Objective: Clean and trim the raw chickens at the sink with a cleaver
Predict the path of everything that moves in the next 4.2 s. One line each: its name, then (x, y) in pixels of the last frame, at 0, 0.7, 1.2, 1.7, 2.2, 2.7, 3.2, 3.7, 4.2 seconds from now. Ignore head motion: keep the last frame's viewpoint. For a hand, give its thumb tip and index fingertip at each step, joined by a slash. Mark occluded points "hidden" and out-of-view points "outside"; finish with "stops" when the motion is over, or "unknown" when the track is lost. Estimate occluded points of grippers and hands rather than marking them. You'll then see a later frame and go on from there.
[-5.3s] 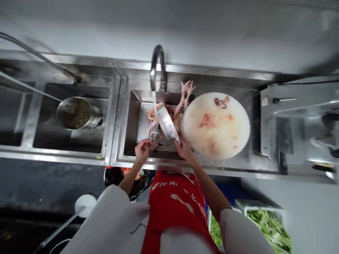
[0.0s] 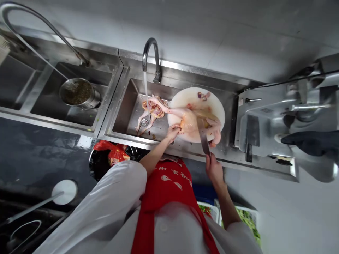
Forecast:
steel cleaver: (203, 137) (190, 139) (186, 128) (189, 133) (189, 131) (187, 122) (188, 130) (183, 125) (179, 117)
right hand: (207, 157)/(207, 153) (194, 152)/(196, 152) (191, 142)/(192, 142) (195, 150)/(196, 150) (193, 146)/(195, 146) (191, 139)/(193, 137) (192, 144)/(194, 144) (190, 140)/(191, 137) (187, 134)/(189, 132)

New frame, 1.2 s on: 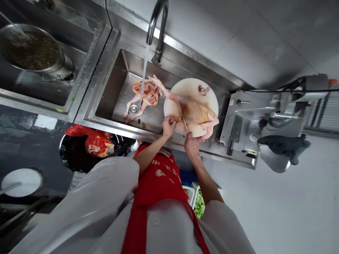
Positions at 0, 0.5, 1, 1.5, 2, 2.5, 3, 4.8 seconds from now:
steel cleaver: (184, 122) (186, 127) (186, 125) (185, 116) (186, 124) (181, 119) (178, 109) (216, 159)
left hand: (177, 123)/(176, 122) (182, 120)/(180, 118) (182, 121)/(181, 120) (184, 118)/(182, 117) (183, 121)/(180, 121) (180, 120)/(178, 121) (180, 119)/(177, 121) (153, 123)/(150, 116)
right hand: (188, 137)/(188, 136) (190, 144)/(191, 144) (189, 141)/(190, 141) (188, 133)/(188, 132) (188, 139)/(189, 138) (187, 134)/(188, 131) (185, 129)/(186, 126) (209, 171)/(206, 171)

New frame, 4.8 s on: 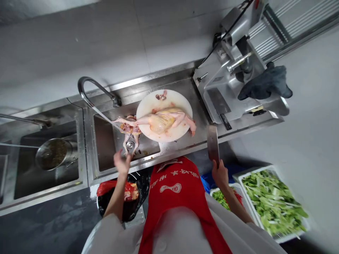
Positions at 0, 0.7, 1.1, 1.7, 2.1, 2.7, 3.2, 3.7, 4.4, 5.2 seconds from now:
steel cleaver: (213, 145) (206, 140) (212, 142) (214, 119) (183, 122) (184, 134) (177, 134) (155, 133) (161, 133) (159, 134)
whole raw chicken: (164, 121) (152, 118) (154, 120) (157, 122) (156, 120) stops
left hand: (131, 154)/(127, 150) (134, 113)/(132, 108) unknown
right hand: (214, 161)/(212, 163) (207, 156)/(206, 158) (212, 159)/(211, 161) (224, 135)/(223, 136) (199, 130)/(200, 131) (196, 136)/(198, 136) (187, 136)/(189, 135) (177, 137)/(179, 137) (178, 135)/(177, 133) (176, 137)/(176, 136)

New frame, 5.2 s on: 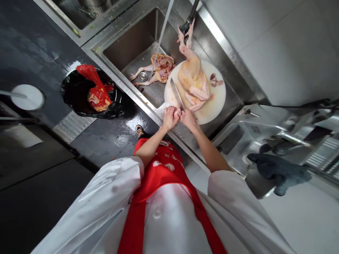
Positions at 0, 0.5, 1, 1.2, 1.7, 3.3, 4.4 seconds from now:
steel cleaver: (177, 95) (183, 116) (185, 117) (191, 132) (191, 144) (194, 132) (203, 134)
whole raw chicken: (193, 80) (192, 81) (192, 81) (192, 81) (192, 81) (190, 78) (205, 87)
chicken head piece: (177, 113) (162, 113) hidden hidden hidden hidden hidden
left hand: (177, 115)/(176, 113) (162, 106)/(161, 107) unknown
right hand: (182, 114)/(182, 114) (189, 132)/(189, 132) (186, 134)/(186, 136) (185, 146)/(185, 147) (184, 155)/(179, 155) (185, 142)/(181, 142) (195, 145)/(190, 146)

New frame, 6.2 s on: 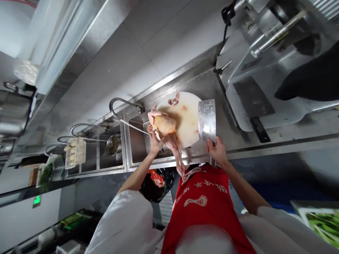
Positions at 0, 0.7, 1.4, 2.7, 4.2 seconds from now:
steel cleaver: (207, 121) (169, 113) (177, 109) (174, 110) (220, 128)
whole raw chicken: (164, 126) (164, 124) (164, 123) (163, 123) (149, 143)
right hand: (207, 137)/(207, 141) (176, 127)/(177, 127) (179, 124)/(181, 124) (177, 128)/(178, 128) (225, 145)/(230, 148)

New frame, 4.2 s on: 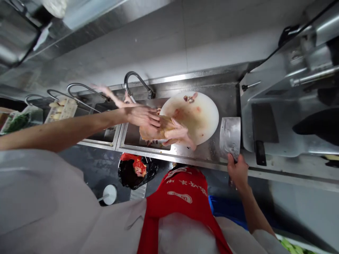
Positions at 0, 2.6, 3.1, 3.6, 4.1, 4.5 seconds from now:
steel cleaver: (230, 139) (205, 144) (203, 143) (197, 139) (193, 136) (193, 133)
whole raw chicken: (159, 128) (186, 123) (185, 124) (183, 123) (184, 122) (187, 120)
left hand: (153, 114)/(153, 113) (188, 113)/(184, 111) (188, 112)/(184, 110) (186, 110)/(183, 110) (183, 126)/(182, 115) (185, 126)/(184, 115)
right hand: (229, 155)/(231, 160) (207, 158)/(209, 163) (207, 156)/(208, 161) (198, 151)/(199, 155) (192, 143)/(192, 149) (190, 142)/(190, 148)

